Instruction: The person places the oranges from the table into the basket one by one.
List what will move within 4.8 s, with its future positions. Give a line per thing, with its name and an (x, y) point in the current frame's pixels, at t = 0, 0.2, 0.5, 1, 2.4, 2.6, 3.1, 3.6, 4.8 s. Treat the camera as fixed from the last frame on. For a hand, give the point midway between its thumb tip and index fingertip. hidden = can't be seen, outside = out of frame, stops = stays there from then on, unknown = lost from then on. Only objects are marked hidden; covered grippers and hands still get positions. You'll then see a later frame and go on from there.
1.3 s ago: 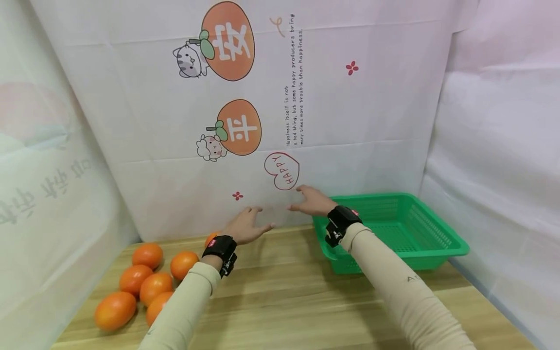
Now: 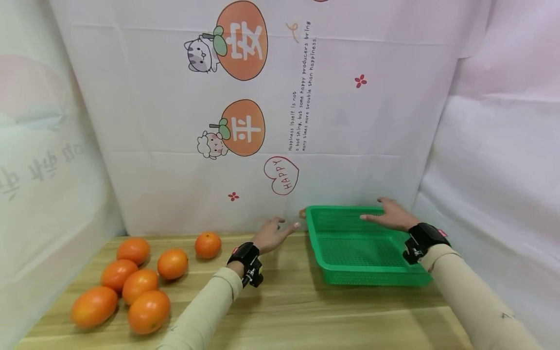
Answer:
green plastic basket: (369, 245) (369, 245) (369, 245) (369, 245) (369, 245) (369, 245) (369, 244) (362, 243) (339, 243)
left hand: (296, 223) (299, 222) (307, 222) (315, 225) (319, 232) (319, 232) (318, 231) (311, 231) (290, 232)
right hand: (376, 208) (389, 212) (408, 220) (430, 231) (432, 252) (432, 254) (429, 258) (420, 252) (398, 243)

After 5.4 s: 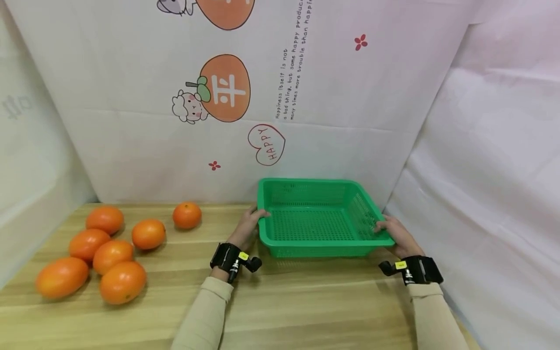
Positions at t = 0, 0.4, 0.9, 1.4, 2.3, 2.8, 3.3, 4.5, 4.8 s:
green plastic basket: (319, 218) (315, 217) (312, 218) (309, 218) (299, 218) (296, 218) (288, 220) (270, 221) (267, 222)
left hand: (273, 207) (269, 207) (264, 208) (263, 209) (252, 211) (247, 211) (239, 213) unknown
right hand: (379, 220) (374, 217) (370, 218) (365, 221) (354, 220) (351, 217) (345, 217) (329, 219) (328, 220)

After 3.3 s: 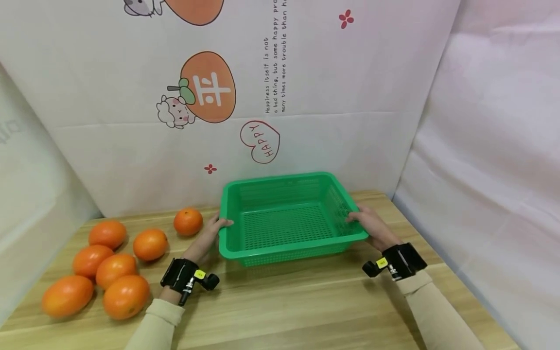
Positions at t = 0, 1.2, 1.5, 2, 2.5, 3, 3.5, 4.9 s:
green plastic basket: (288, 219) (269, 222) (267, 222) (260, 224) stops
right hand: (350, 212) (332, 216) (331, 216) (326, 217) stops

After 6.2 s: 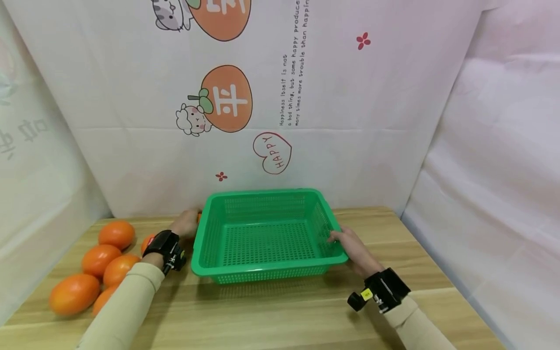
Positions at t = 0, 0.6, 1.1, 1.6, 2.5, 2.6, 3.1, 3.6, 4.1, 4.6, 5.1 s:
small round orange: (196, 223) (196, 224) (196, 223) (195, 221) (193, 214) (192, 214) (191, 212) (186, 207) (184, 200) (185, 194) (193, 191)
left hand: (211, 220) (211, 221) (210, 220) (211, 221) (206, 215) (206, 215) (205, 213) (199, 210) (197, 203) (199, 194) (207, 191)

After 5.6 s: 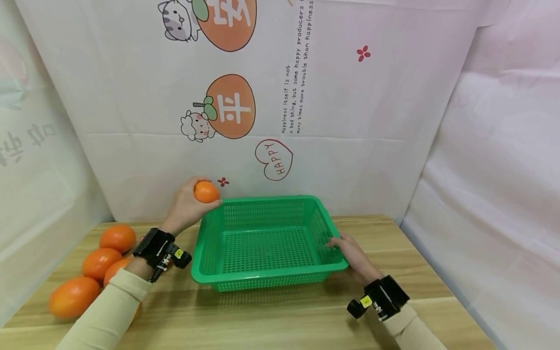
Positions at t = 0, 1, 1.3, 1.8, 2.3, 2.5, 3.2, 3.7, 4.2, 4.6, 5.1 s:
small round orange: (206, 193) (225, 195) (233, 195) (254, 199) (276, 203) (282, 203) (293, 210) (298, 216) (301, 219) (301, 222) (300, 224)
left hand: (221, 192) (241, 195) (248, 195) (268, 202) (290, 207) (295, 209) (305, 215) (309, 223) stops

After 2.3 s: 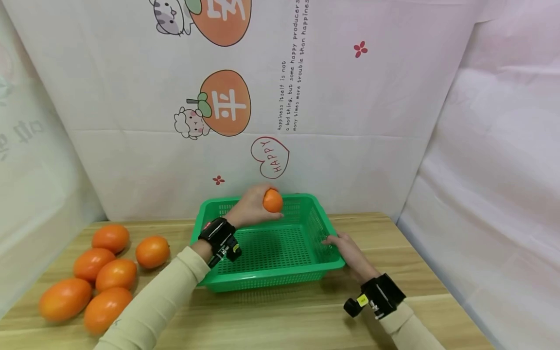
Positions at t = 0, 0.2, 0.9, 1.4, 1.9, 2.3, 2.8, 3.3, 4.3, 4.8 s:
small round orange: (272, 201) (278, 202) (290, 209) (295, 215) (297, 218) (297, 220) (296, 222) (296, 227) (294, 228) (291, 230)
left hand: (286, 206) (292, 208) (301, 213) (306, 221) (308, 222) (309, 224) (308, 224) (308, 227) (309, 231) (310, 226)

